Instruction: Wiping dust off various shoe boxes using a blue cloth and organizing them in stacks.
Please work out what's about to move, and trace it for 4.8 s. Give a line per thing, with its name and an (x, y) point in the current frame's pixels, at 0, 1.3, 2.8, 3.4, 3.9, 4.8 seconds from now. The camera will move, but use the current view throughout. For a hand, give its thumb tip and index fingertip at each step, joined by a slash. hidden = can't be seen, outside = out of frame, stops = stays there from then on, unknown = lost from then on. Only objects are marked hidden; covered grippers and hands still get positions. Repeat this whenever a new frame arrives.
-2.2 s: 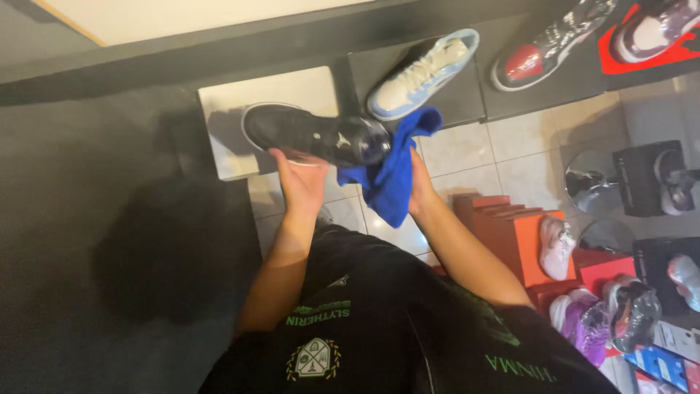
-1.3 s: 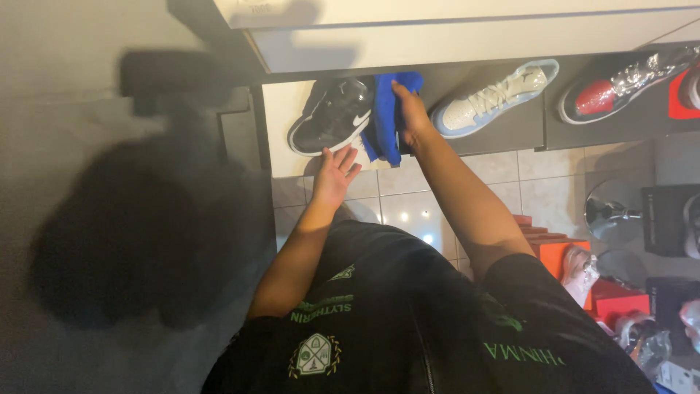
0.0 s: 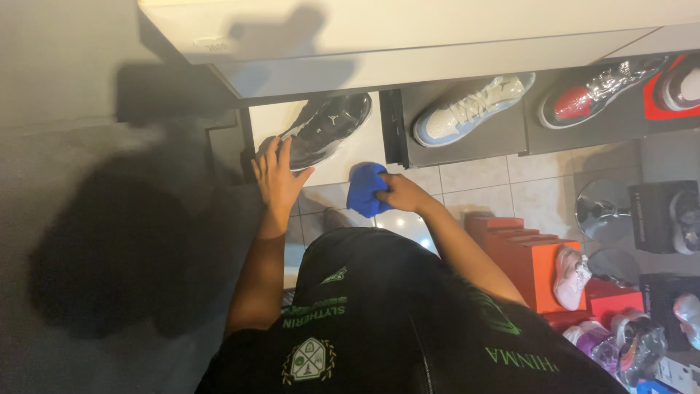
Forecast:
blue cloth: (366, 188) (421, 184) (479, 213) (637, 337) (631, 351) (622, 382)
black high-top sneaker: (319, 129) (342, 113) (342, 113) (342, 113) hidden hidden
white shoe box: (317, 140) (339, 137) (331, 119) (331, 119) hidden hidden
left hand: (314, 171)/(289, 139) (285, 146)/(274, 134) (383, 167)/(380, 158) (560, 267)/(566, 271) (612, 249)/(616, 256) (636, 305)/(631, 306)
right hand: (378, 195)/(374, 190) (429, 168)/(427, 161) (514, 228)/(505, 209) (675, 358)/(667, 335) (642, 338)/(639, 318) outside/(638, 390)

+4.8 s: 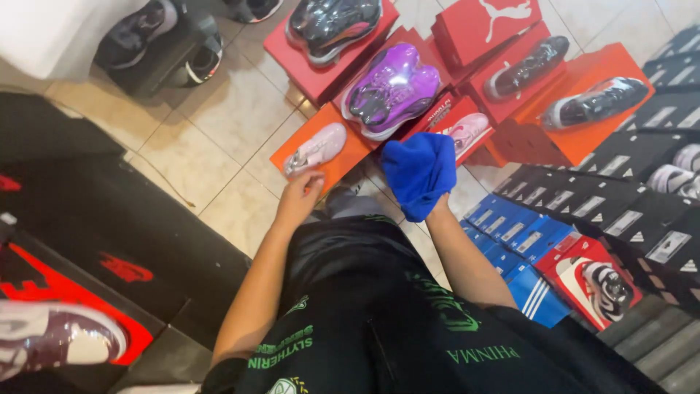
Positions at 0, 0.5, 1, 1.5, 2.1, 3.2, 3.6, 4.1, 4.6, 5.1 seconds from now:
blue cloth: (419, 172) (426, 134) (415, 109) (406, 157) (324, 153) outside outside outside outside (226, 17)
wrapped pair of purple sneakers: (392, 91) (397, 84) (401, 73) (377, 105) (267, 113) outside outside outside outside outside
left hand: (322, 178)/(324, 171) (368, 80)/(357, 67) (370, 74)/(366, 62) (312, 80)/(326, 59) (221, 92)/(246, 93) outside outside outside outside outside
right hand: (434, 140)/(414, 132) (481, 162)/(464, 149) (483, 156)/(469, 145) (391, 157)/(390, 141) (385, 111)/(390, 87) outside outside outside outside (245, 15)/(242, 15)

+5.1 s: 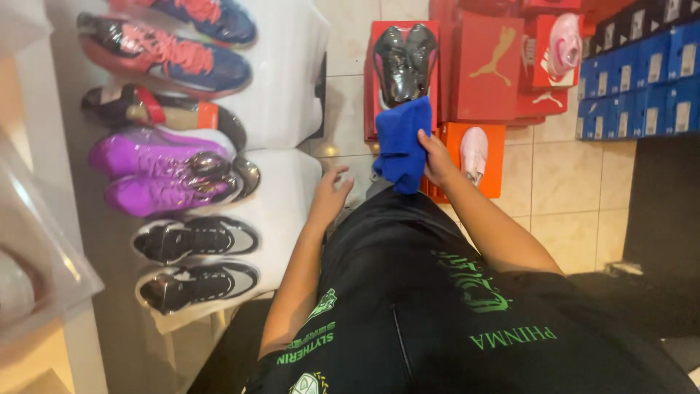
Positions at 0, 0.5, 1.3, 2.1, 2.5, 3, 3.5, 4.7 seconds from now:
blue cloth: (402, 142) (446, 112) (425, 95) (341, 70) (221, 137) (184, 112) (285, 100) (428, 139)
wrapped pair of black sneakers: (405, 63) (405, 63) (392, 71) (267, 70) (173, 173) (160, 174) (163, 182) (163, 182)
left hand: (352, 178)/(348, 166) (365, 126)/(361, 129) (391, 78)/(364, 82) (291, 124)/(233, 122) (214, 203)/(176, 222) (201, 199)/(157, 223) (220, 215)/(198, 220) (403, 117)/(405, 98)
right hand: (417, 130)/(408, 132) (459, 96)/(453, 97) (413, 79)/(419, 81) (336, 91)/(333, 66) (213, 160)/(205, 134) (180, 108)/(173, 96) (286, 99)/(284, 86) (450, 131)/(425, 125)

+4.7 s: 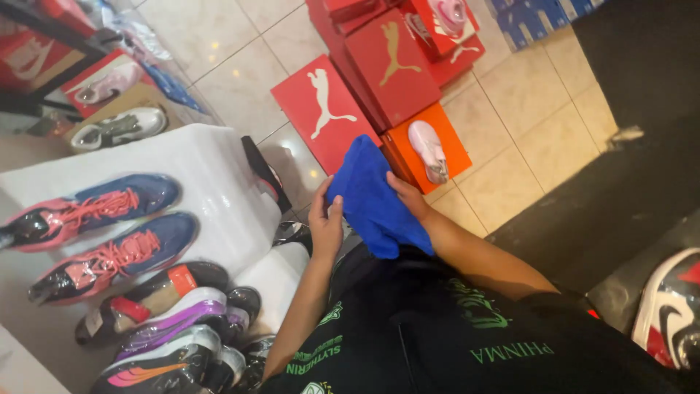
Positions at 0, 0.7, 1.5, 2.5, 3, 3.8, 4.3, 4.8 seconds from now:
blue cloth: (372, 197) (502, 145) (567, 92) (500, 67) (416, 44) (322, 84) (349, 27) outside
red Puma box with white logo: (325, 112) (325, 112) (325, 112) (325, 112) (325, 112) (320, 131) (342, 90) (389, 47)
left hand: (338, 197)/(330, 178) (436, 171)/(429, 157) (450, 165)/(443, 157) (458, 163)/(449, 160) (386, 163)/(377, 173) (336, 165)/(334, 168) (355, 146)/(350, 149) (390, 90)/(381, 107)
right hand: (387, 178)/(363, 180) (507, 112)/(481, 121) (554, 55)/(528, 69) (463, 37)/(446, 51) (380, 18)/(374, 29) (310, 76)/(313, 76) (347, 14)/(353, 16) outside

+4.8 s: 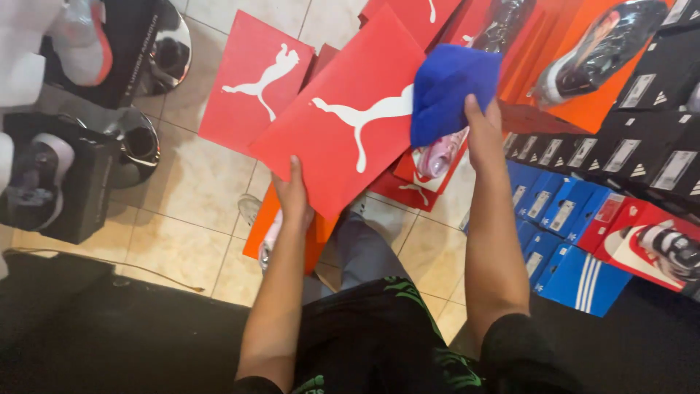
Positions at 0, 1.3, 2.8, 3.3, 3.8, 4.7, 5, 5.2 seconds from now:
blue cloth: (452, 91) (334, 133) (339, 111) (403, 80) (407, 61) (318, 154) (412, 78) (384, 64)
left hand: (300, 153)/(285, 153) (276, 171)/(262, 159) (230, 183)/(237, 162) (266, 149)/(251, 139) (265, 152)/(249, 142) (229, 189)/(242, 158) (245, 162)/(247, 143) (245, 170)/(247, 142)
right hand: (470, 98)/(477, 83) (322, 156)/(306, 126) (305, 136)/(301, 96) (355, 92)/(362, 47) (367, 74)/(371, 28) (292, 184)/(273, 152) (372, 104)/(376, 64) (336, 89)/(335, 42)

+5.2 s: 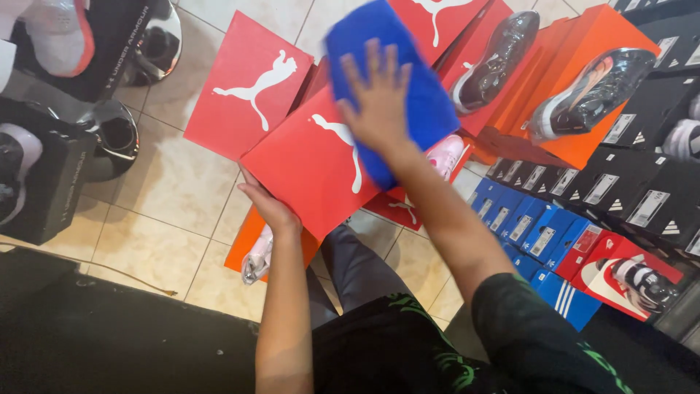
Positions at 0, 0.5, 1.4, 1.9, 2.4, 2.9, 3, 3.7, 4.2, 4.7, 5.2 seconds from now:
blue cloth: (388, 88) (396, 113) (391, 97) (387, 129) (312, 159) (377, 90) (369, 92) (368, 81) (354, 97) (294, 137) (372, 75)
red Puma box with white logo: (345, 137) (350, 134) (344, 135) (346, 135) (356, 131) (343, 143) (347, 151) (343, 142) (346, 144) (353, 135) (341, 141)
left hand: (238, 187)/(240, 154) (239, 184)/(242, 150) (221, 213)/(242, 177) (207, 204)/(227, 168) (247, 186)/(245, 163) (303, 161)/(246, 162) (302, 162)/(247, 163) (289, 163)/(249, 154) (294, 167)/(246, 156) (283, 170)/(242, 157) (287, 161)/(242, 155)
right hand: (338, 107)/(341, 60) (361, 148)/(357, 111) (341, 120)/(344, 76) (357, 163)/(353, 126) (284, 187)/(261, 159) (322, 100)/(329, 71) (294, 110)/(316, 94) (309, 76)/(334, 68) (290, 111)/(300, 105) (234, 147)/(262, 146) (317, 73)/(345, 67)

